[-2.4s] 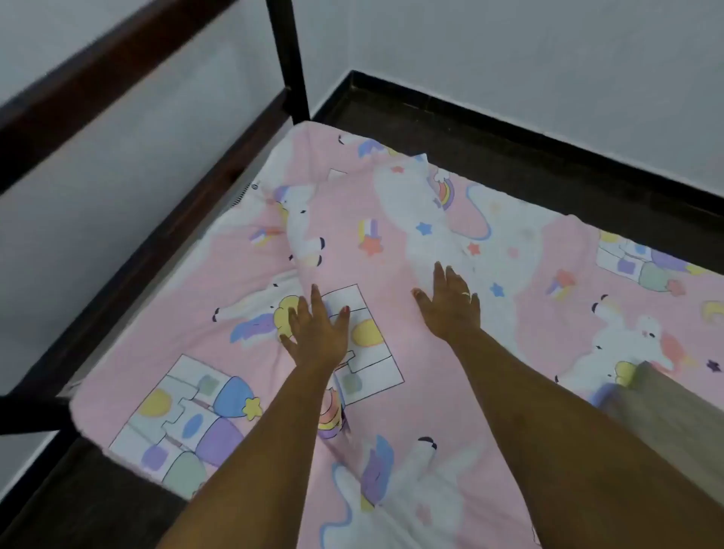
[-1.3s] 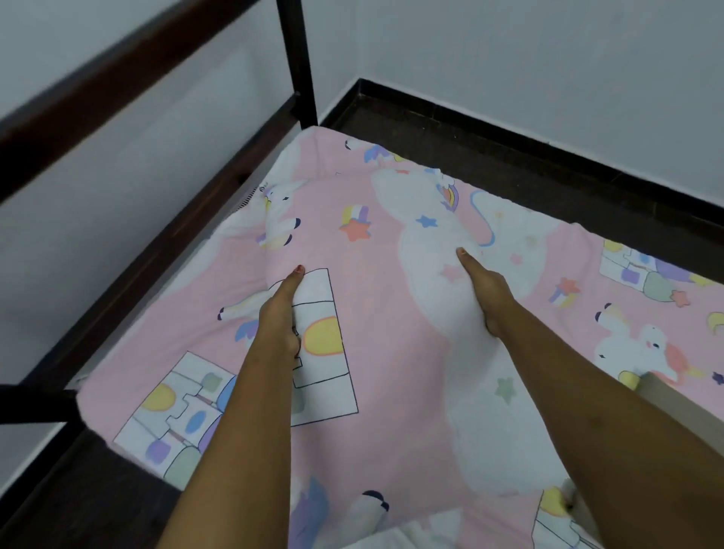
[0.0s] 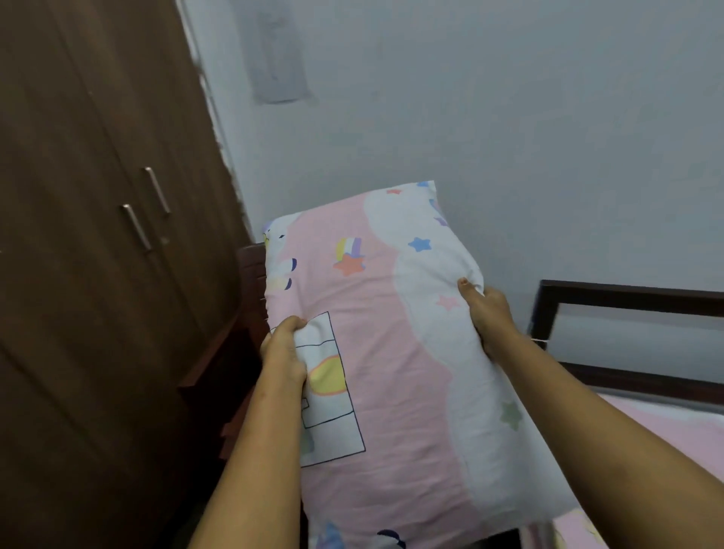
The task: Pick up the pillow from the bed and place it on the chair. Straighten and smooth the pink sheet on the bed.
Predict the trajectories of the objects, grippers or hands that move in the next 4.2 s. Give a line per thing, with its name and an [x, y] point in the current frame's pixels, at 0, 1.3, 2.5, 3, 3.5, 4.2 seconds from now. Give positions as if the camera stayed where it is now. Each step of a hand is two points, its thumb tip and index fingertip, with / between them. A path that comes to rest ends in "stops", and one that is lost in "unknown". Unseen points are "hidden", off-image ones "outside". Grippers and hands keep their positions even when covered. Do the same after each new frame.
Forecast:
pink unicorn-print pillow: [396, 368] [298, 272] [266, 279] [260, 282] [292, 282] hidden
left hand: [309, 321]/[304, 321] [258, 315]/[256, 313] [281, 278]/[267, 259] [286, 282]/[282, 262] [388, 316]/[399, 294] [543, 425]/[564, 404]
right hand: [461, 279]/[457, 292] [277, 222]/[280, 229] [287, 266]/[295, 256] [311, 278]/[317, 266] [405, 306]/[419, 290] [587, 428]/[626, 420]

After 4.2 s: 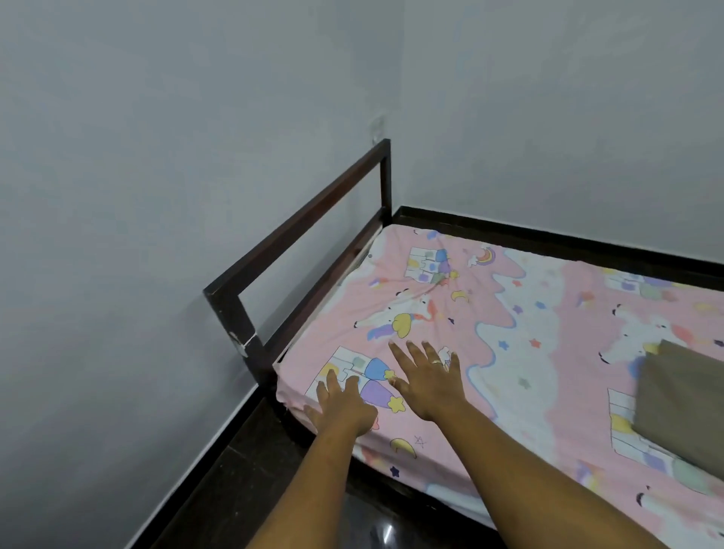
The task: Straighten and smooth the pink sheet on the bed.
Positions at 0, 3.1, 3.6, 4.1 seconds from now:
pink unicorn-print bed sheet: [554, 362] [404, 287] [388, 307] [385, 321]
left hand: [368, 406]/[352, 371] [334, 297]/[327, 308] unknown
right hand: [391, 373]/[394, 338] [357, 284]/[362, 272] [322, 326]/[330, 318] [313, 345]/[322, 338]

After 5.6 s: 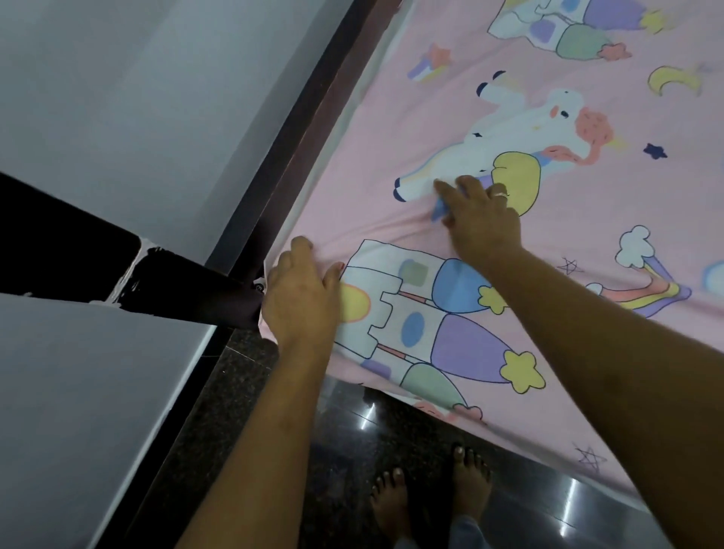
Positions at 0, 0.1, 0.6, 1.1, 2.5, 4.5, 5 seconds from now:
pink unicorn-print bed sheet: [532, 226] [539, 228] [517, 223] [507, 212] [606, 90] hidden hidden
left hand: [336, 260]/[307, 247] [343, 249]/[318, 228] [378, 203]/[376, 190] [345, 205]/[321, 184] [453, 84]/[441, 56] unknown
right hand: [453, 216]/[443, 180] [457, 205]/[441, 187] [478, 144]/[472, 139] [445, 152]/[454, 148] [485, 89]/[484, 45] unknown

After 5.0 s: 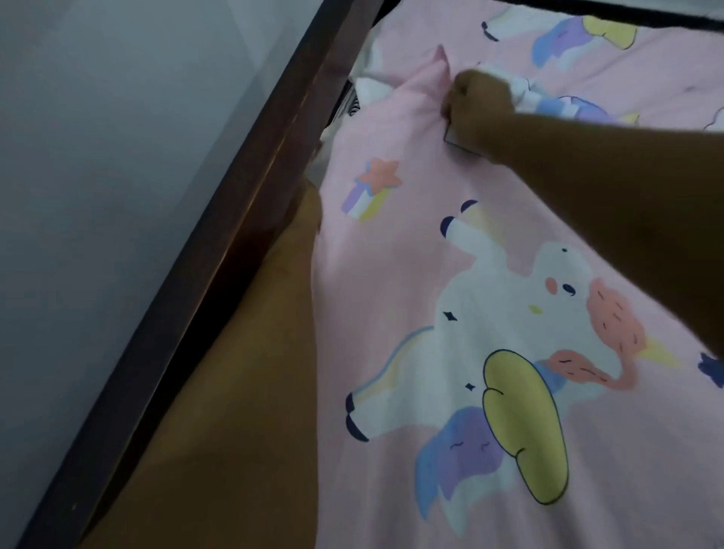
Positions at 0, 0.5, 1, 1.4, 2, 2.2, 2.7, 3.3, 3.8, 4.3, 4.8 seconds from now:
pink unicorn-print bed sheet: hidden [508, 251] [485, 252] [495, 219] [550, 258] [566, 290] [527, 434] outside outside outside outside

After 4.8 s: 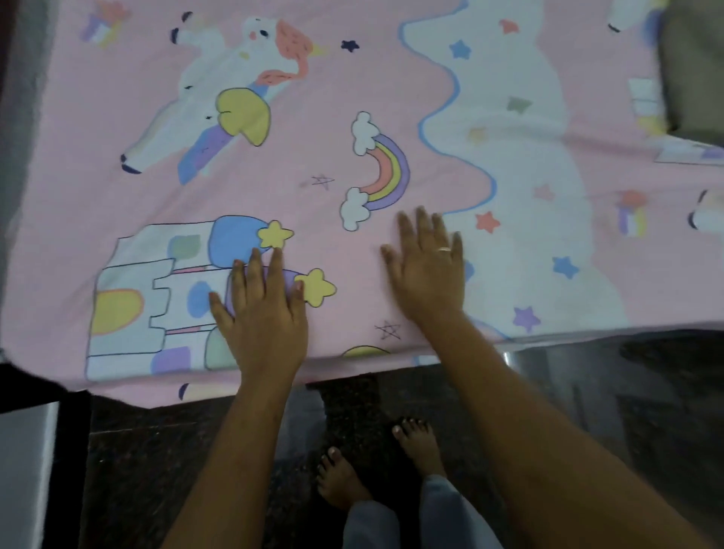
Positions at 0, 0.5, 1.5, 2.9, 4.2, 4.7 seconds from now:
pink unicorn-print bed sheet: [396, 170] [486, 174] [652, 169] outside outside outside
folded olive-grey cloth: [696, 68] [696, 68] [696, 68] outside outside outside
left hand: [294, 283]/[275, 254] [339, 267]/[311, 236] [706, 247]/[692, 213] outside outside outside
right hand: [387, 249]/[405, 224] [374, 259]/[371, 225] outside outside outside outside

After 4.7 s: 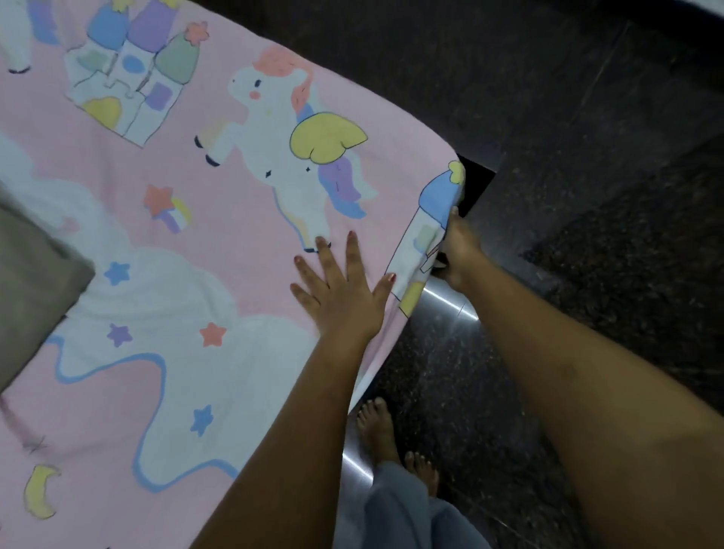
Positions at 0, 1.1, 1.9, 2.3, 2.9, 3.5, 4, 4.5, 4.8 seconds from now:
pink unicorn-print bed sheet: [192, 266] [147, 212] [164, 234] [120, 261] [121, 202] [107, 183] [51, 156] [18, 140] [26, 131]
left hand: [389, 272]/[346, 232] [282, 181]/[278, 152] [268, 170]/[239, 174] [252, 191]/[220, 204] [221, 103]/[204, 152] [199, 82]/[179, 123] [92, 21]/[84, 80] outside/[35, 41] outside
right hand: [450, 206]/[431, 221] [391, 99]/[398, 73] [319, 196]/[304, 200] [218, 48]/[195, 24] [133, 9]/outside outside outside [7, 2]/outside outside

